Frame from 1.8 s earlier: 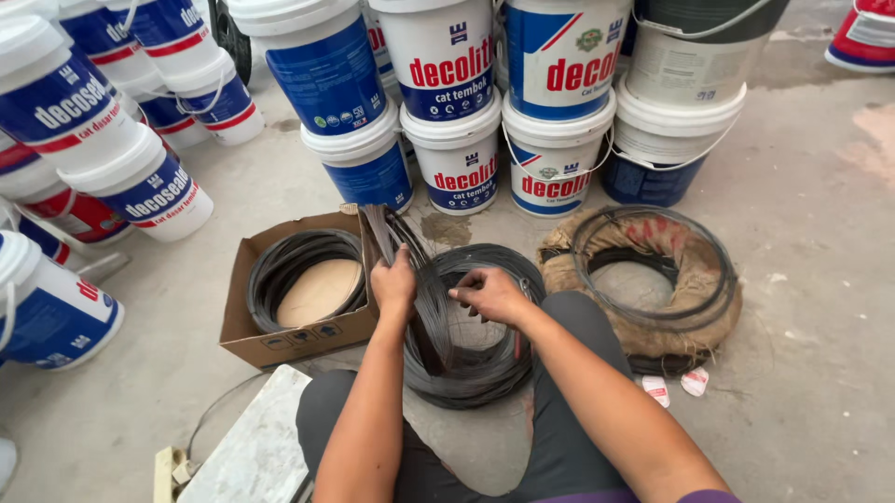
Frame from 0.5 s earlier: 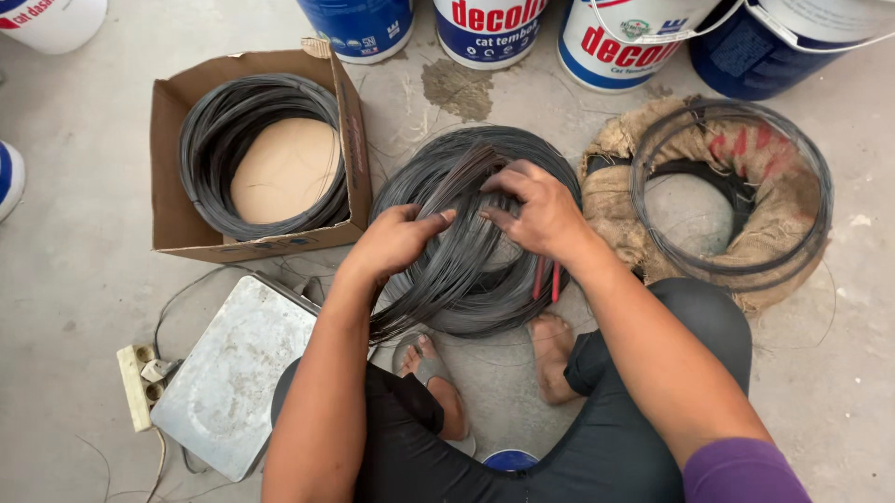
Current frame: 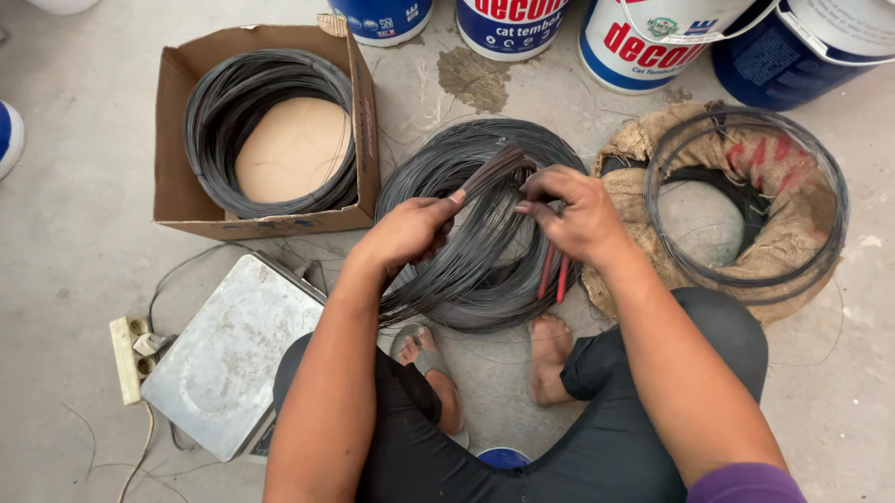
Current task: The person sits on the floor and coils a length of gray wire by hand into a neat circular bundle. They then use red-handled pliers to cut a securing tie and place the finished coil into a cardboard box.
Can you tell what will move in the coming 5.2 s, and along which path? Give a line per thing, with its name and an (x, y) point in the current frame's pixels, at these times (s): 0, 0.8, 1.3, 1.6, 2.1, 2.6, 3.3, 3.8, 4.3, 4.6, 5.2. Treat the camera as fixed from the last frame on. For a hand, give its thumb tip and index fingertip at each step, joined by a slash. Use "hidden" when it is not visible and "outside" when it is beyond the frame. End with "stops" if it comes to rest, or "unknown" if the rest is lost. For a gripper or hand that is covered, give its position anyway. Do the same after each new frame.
small gray wire coil: (454, 238) (459, 256) (437, 247) (433, 249) (427, 239) (419, 239) (444, 240) (444, 238) (430, 245) (432, 248) (440, 245)
left hand: (464, 192)/(451, 228) (483, 244)/(441, 244) (488, 245)/(465, 215) (503, 253)/(472, 210) (470, 229)/(444, 206) (485, 237)/(467, 212) (490, 230)/(492, 202) (463, 215)/(458, 198) (431, 228)/(438, 215) (417, 231)/(434, 212) (473, 231)/(472, 217)
right hand: (521, 206)/(527, 205) (498, 210)/(502, 202) (481, 219)/(485, 212) (483, 212)/(490, 200) (505, 236)/(502, 213) (477, 233)/(481, 215) (476, 224)/(485, 215) (488, 227)/(491, 213) (462, 232)/(458, 210) (462, 228)/(452, 209) (469, 226)/(459, 214)

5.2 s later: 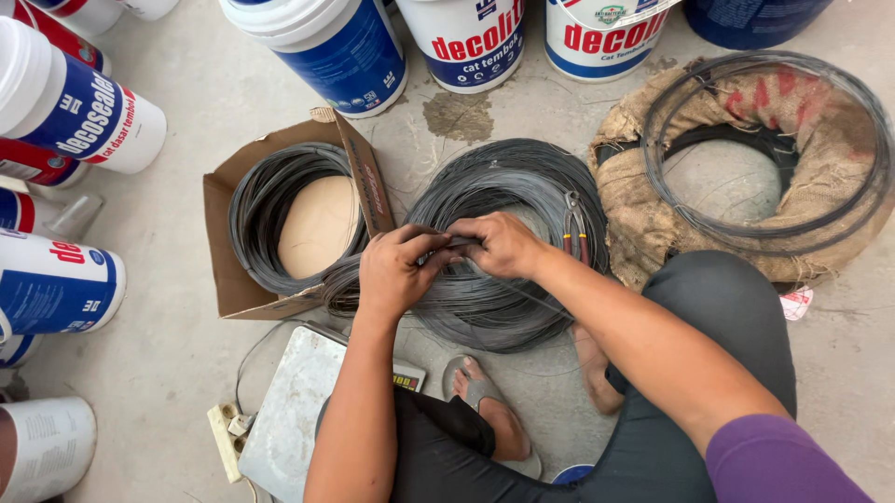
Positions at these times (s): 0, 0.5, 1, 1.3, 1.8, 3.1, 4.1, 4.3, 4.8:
left hand: (453, 254)/(448, 242) (444, 247)/(434, 253) (450, 259)/(446, 239) (454, 259)/(450, 246) (443, 255)/(443, 246) (452, 252)/(447, 234) (447, 251)/(445, 227) (453, 253)/(452, 236) (444, 254)/(438, 231)
right hand: (456, 250)/(443, 241) (453, 262)/(455, 236) (457, 249)/(441, 237) (470, 255)/(464, 251) (448, 262)/(447, 244) (463, 255)/(450, 241) (447, 242)/(449, 234) (471, 255)/(467, 246) (442, 258)/(443, 237)

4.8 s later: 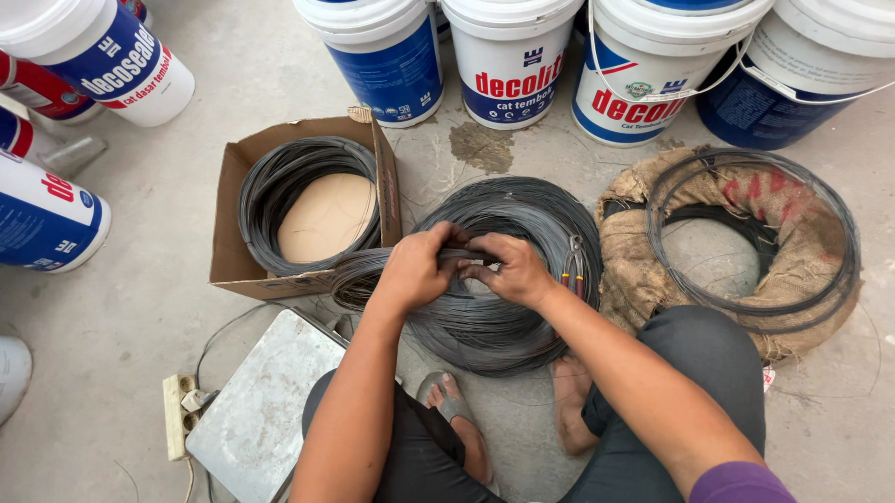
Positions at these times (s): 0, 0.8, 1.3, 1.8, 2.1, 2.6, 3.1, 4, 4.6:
small gray wire coil: (439, 282) (440, 284) (449, 286) (450, 289) (455, 289) (446, 285) (441, 284) (442, 272) (458, 261)
left hand: (463, 264)/(462, 241) (463, 262)/(468, 243) (468, 267)/(471, 250) (470, 274)/(472, 257) (476, 273)/(478, 244) (466, 260)/(464, 237) (472, 262)/(468, 243) (420, 248)/(408, 235) (391, 262)/(382, 248)
right hand: (460, 267)/(466, 248) (465, 256)/(472, 257) (466, 271)/(471, 265) (470, 269)/(471, 268) (470, 257)/(473, 264) (469, 253)/(469, 242) (482, 271)/(473, 239) (490, 263)/(493, 211) (524, 229)/(522, 216)

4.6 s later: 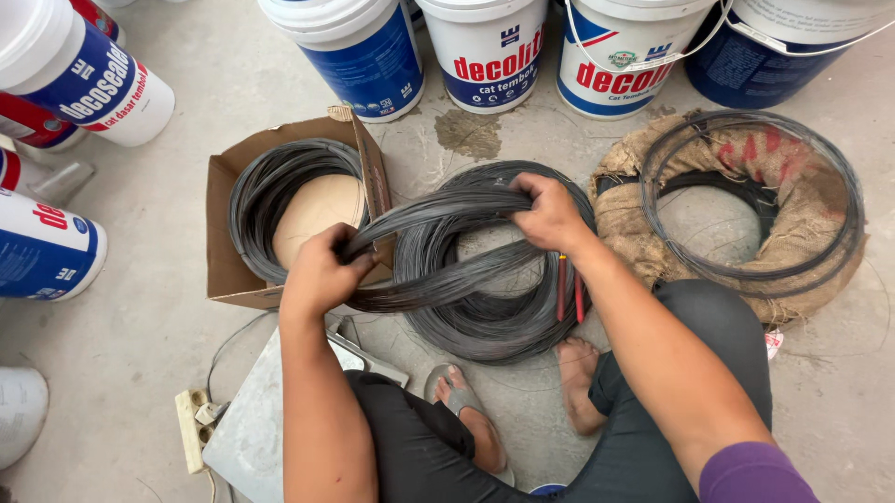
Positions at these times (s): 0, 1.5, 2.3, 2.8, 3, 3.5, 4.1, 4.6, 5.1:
small gray wire coil: (445, 251) (465, 235) (432, 244) (433, 252) (430, 253) (438, 264) (454, 279) (445, 259) (442, 264)
left hand: (376, 259)/(366, 245) (403, 233)/(392, 216) (403, 239)/(398, 208) (397, 244)/(396, 226) (404, 250)/(393, 231) (412, 250)/(415, 235) (466, 259)/(461, 248) (431, 243)/(425, 242) (436, 242)/(426, 245)
right hand: (509, 212)/(507, 199) (526, 179)/(541, 172) (478, 214)/(486, 195) (490, 225)/(499, 208) (468, 232)/(468, 194) (472, 247)/(473, 231) (477, 271)/(463, 230) (490, 235)/(482, 190) (486, 222)/(494, 190)

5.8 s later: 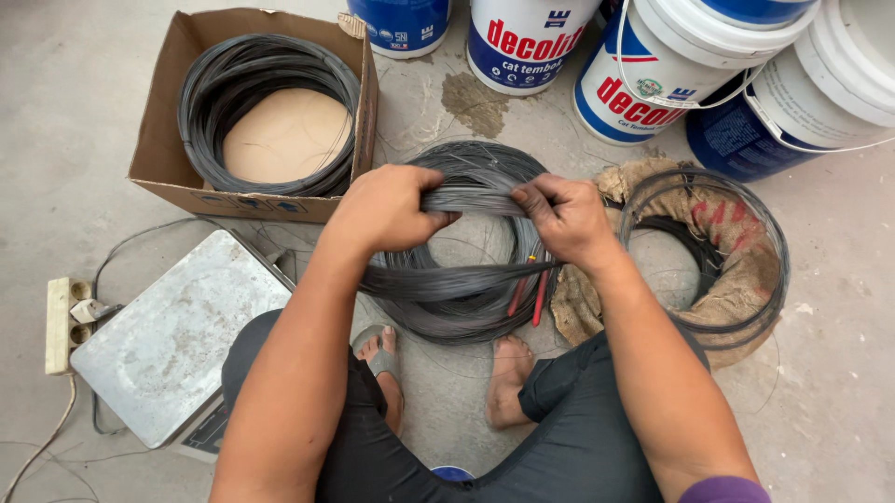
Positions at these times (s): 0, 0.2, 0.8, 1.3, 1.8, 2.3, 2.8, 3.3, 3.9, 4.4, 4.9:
small gray wire coil: (450, 240) (439, 252) (431, 241) (426, 237) (430, 260) (422, 247) (446, 262) (443, 266) (457, 261) (443, 241) (448, 245)
left hand: (453, 220)/(438, 206) (468, 230)/(465, 203) (450, 212)/(446, 193) (425, 215)/(413, 159) (460, 139)/(458, 146) (448, 178)/(422, 144) (470, 210)/(501, 200) (504, 238)/(493, 233) (485, 209)/(477, 212) (487, 195)/(485, 191) (463, 242)/(476, 197)
right hand: (516, 187)/(520, 209) (494, 195)/(499, 211) (502, 220)/(504, 194) (482, 207)/(497, 198) (460, 247)/(469, 207) (474, 224)/(478, 204) (506, 230)/(523, 221) (512, 237)/(480, 207) (491, 227)/(483, 211) (492, 218)/(497, 176) (480, 224)/(481, 195)

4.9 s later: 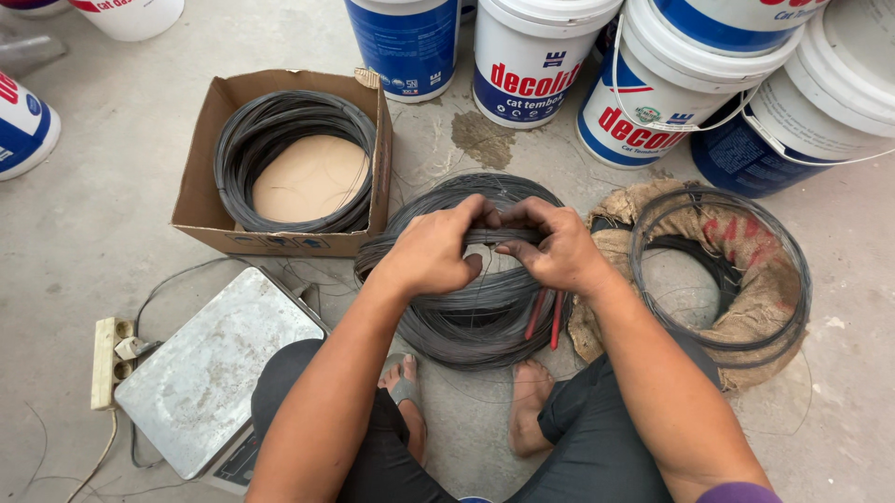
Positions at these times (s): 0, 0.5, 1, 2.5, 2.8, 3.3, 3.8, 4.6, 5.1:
small gray wire coil: (464, 268) (452, 274) (468, 290) (481, 285) (482, 289) (486, 269) (503, 280) (502, 283) (505, 270)
left hand: (478, 265)/(489, 223) (507, 244)/(495, 246) (479, 263)/(476, 251) (503, 250)/(499, 243) (491, 249)/(465, 215) (502, 246)/(500, 231) (492, 264)/(491, 236) (514, 255)/(511, 243) (495, 261)/(504, 219)
right hand: (493, 248)/(493, 221) (503, 247)/(505, 228) (485, 269)/(486, 249) (503, 252)/(493, 212) (498, 259)/(494, 221) (512, 247)/(512, 201) (500, 255)/(491, 215) (520, 255)/(510, 213) (524, 245)/(520, 205)

